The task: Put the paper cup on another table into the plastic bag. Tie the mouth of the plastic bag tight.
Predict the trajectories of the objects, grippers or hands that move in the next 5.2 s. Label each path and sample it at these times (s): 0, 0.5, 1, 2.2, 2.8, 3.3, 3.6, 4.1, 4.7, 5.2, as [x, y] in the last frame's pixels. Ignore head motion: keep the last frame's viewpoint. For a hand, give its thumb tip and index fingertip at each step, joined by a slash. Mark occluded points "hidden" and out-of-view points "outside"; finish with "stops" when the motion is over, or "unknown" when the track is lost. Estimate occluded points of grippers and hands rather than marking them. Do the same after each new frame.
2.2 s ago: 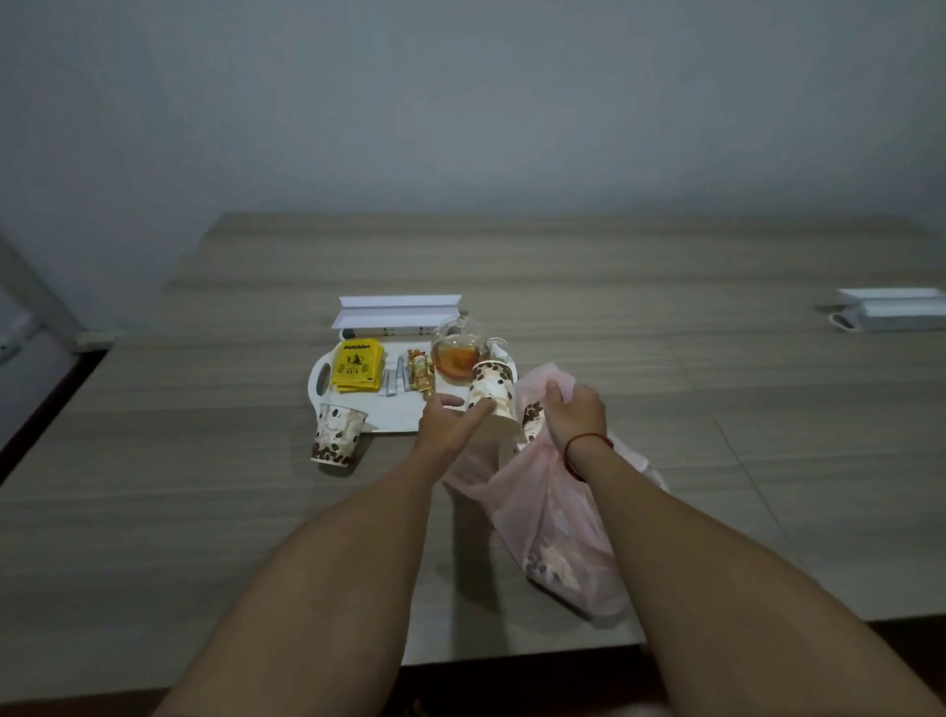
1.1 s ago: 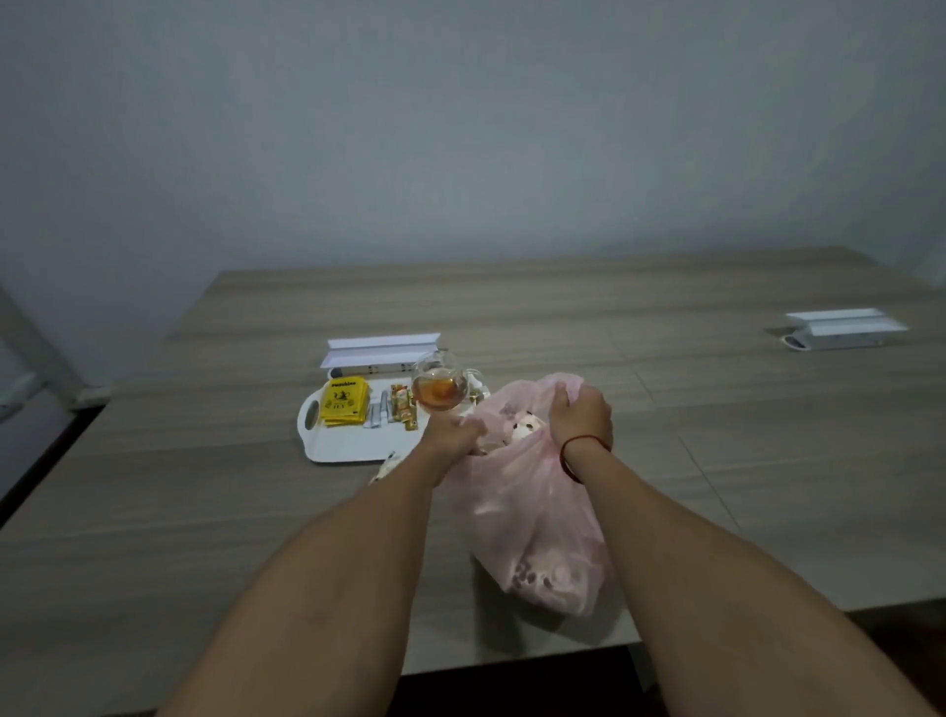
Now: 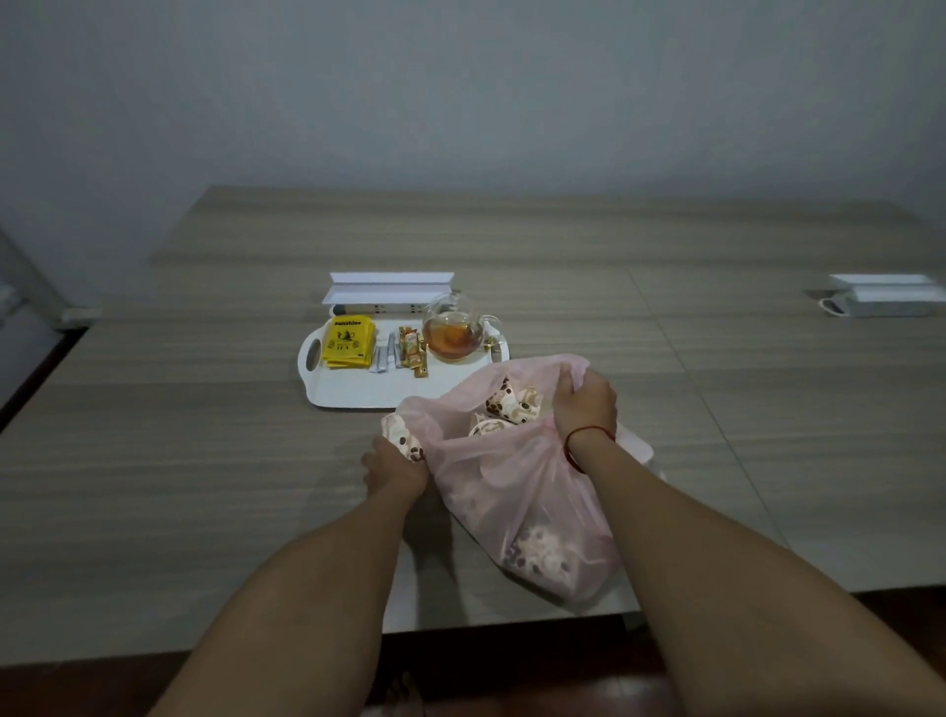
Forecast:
pink plastic bag: [517, 480] [527, 481] [538, 482] [482, 467] [379, 418] [326, 419] [315, 413] [321, 420] [332, 444] [326, 437]
brown-patterned paper cup: [402, 438] [462, 354] [530, 415] hidden hidden hidden hidden hidden hidden hidden
left hand: [425, 461]/[386, 448] [469, 372]/[440, 371] [541, 407]/[529, 440] [389, 326]/[380, 334] [263, 321]/[255, 345] [175, 333]/[164, 341] [179, 305]/[174, 324] [240, 337]/[245, 352] [266, 387]/[259, 393] [219, 323]/[222, 334]
right hand: [568, 363]/[566, 386] [565, 338]/[561, 360] [583, 339]/[578, 362] [541, 352]/[544, 356] [469, 317]/[491, 329] [431, 340]/[431, 334] [413, 320]/[418, 325] [429, 334]/[415, 334] [401, 322]/[418, 339] [379, 341]/[456, 384]

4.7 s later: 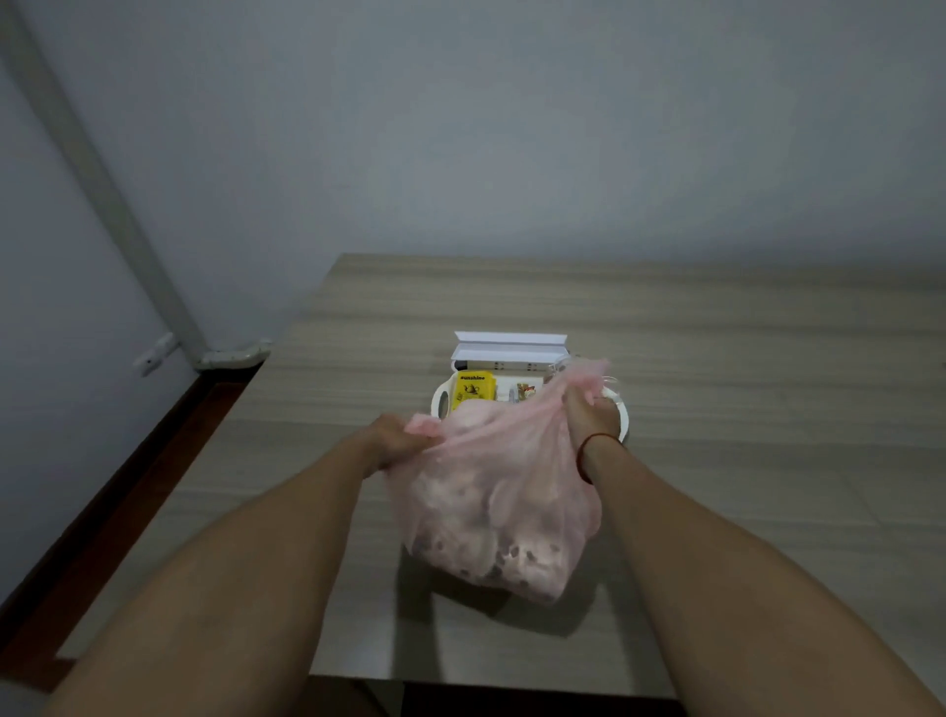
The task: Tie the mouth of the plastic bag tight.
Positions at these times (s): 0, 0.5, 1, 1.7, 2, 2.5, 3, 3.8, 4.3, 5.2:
pink plastic bag: [500, 491] [494, 484] [501, 507] [511, 499] [506, 503] [509, 529] [511, 536] [514, 552] [512, 556] [522, 547]
left hand: [445, 434]/[432, 439] [411, 377]/[409, 386] [454, 385]/[419, 411] [429, 410]/[447, 416] [431, 389]/[453, 388] [465, 404]/[467, 421] [484, 410]/[478, 430] [456, 431]/[475, 425] [489, 433]/[504, 443] [525, 444]/[531, 438]
right hand: [571, 384]/[575, 399] [549, 400]/[608, 443] [568, 413]/[558, 440] [574, 420]/[549, 455] [554, 433]/[553, 445] [566, 401]/[556, 422] [569, 431]/[555, 451] [527, 449]/[527, 454] [535, 435]/[514, 448] [514, 405]/[506, 436]

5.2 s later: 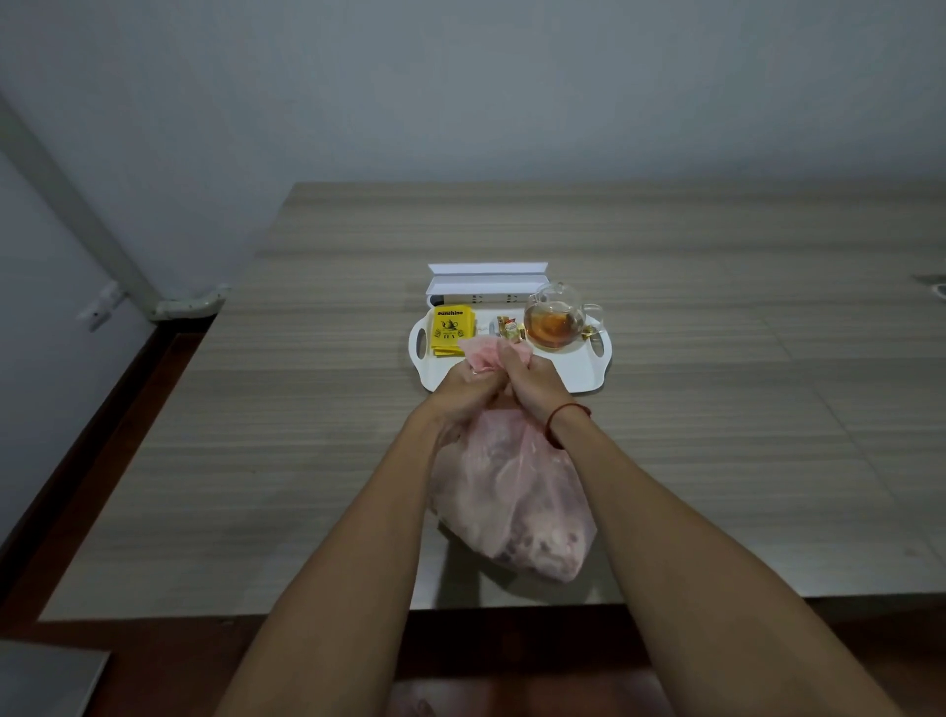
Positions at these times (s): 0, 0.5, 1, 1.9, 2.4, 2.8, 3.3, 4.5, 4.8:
pink plastic bag: [511, 480] [507, 492] [513, 500] [508, 496] [503, 453] [511, 461] [516, 466] [508, 478] [510, 488]
left hand: [511, 378]/[516, 372] [488, 374]/[514, 385] [507, 422]/[496, 393] [495, 385]/[501, 388] [442, 371]/[412, 365] [475, 378]/[481, 380] [469, 372]/[473, 390] [470, 373]/[491, 381] [479, 400]/[496, 400]
right hand: [498, 338]/[490, 371] [535, 346]/[516, 384] [544, 350]/[520, 379] [531, 348]/[516, 397] [549, 350]/[543, 382] [494, 376]/[504, 382] [513, 350]/[516, 381] [508, 363]/[483, 392] [504, 399]/[497, 405]

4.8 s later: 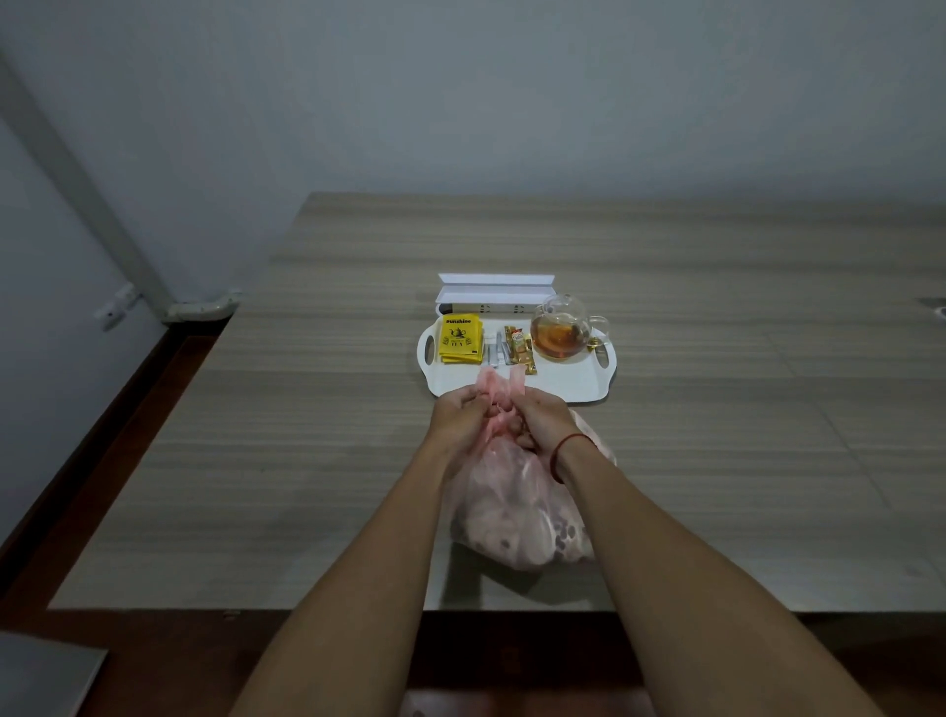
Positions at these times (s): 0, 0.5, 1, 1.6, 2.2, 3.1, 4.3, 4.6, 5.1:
pink plastic bag: [514, 491] [522, 489] [519, 490] [520, 486] [528, 489] [517, 484] [525, 480] [520, 469] [528, 469]
left hand: [487, 404]/[503, 404] [499, 395]/[513, 397] [517, 392]/[515, 396] [504, 392]/[517, 399] [516, 410]/[501, 391] [495, 398]/[490, 415] [496, 395]/[505, 393] [478, 399]/[480, 397] [473, 397]/[444, 413]
right hand: [511, 403]/[504, 409] [511, 397]/[501, 407] [509, 375]/[493, 406] [523, 378]/[506, 405] [521, 378]/[504, 402] [506, 385]/[501, 406] [510, 385]/[504, 392] [532, 396]/[546, 410] [563, 397]/[586, 409]

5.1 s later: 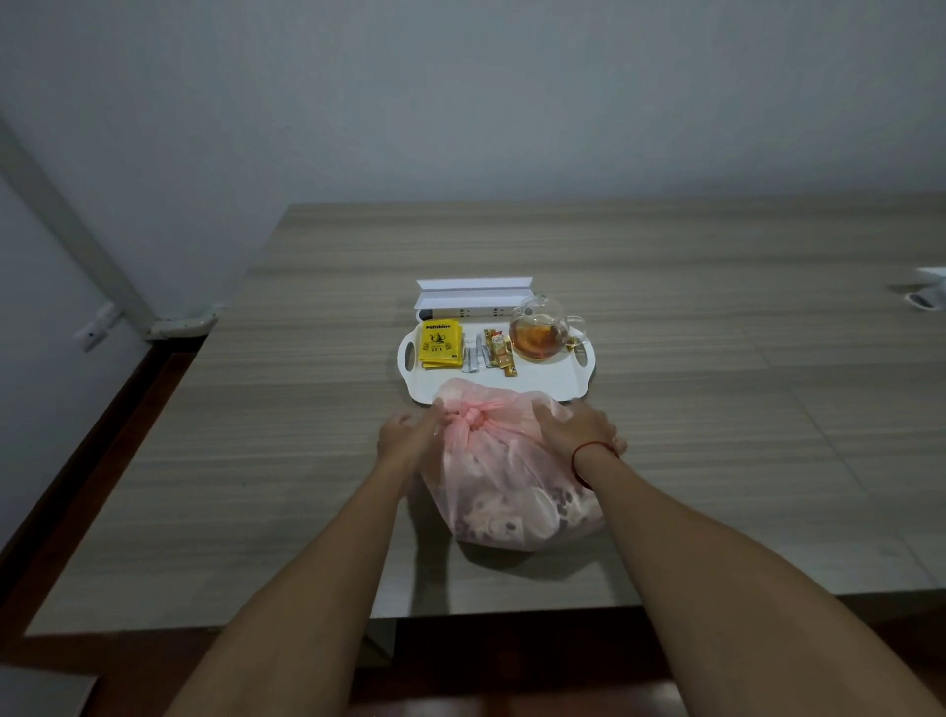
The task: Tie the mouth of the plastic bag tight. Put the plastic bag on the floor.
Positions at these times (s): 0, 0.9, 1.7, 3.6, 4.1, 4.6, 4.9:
pink plastic bag: [506, 470] [325, 490] outside hidden outside outside outside
left hand: [447, 401]/[422, 419] [234, 464]/[229, 490] unknown
right hand: [537, 397]/[561, 408] [324, 443]/[368, 433] unknown

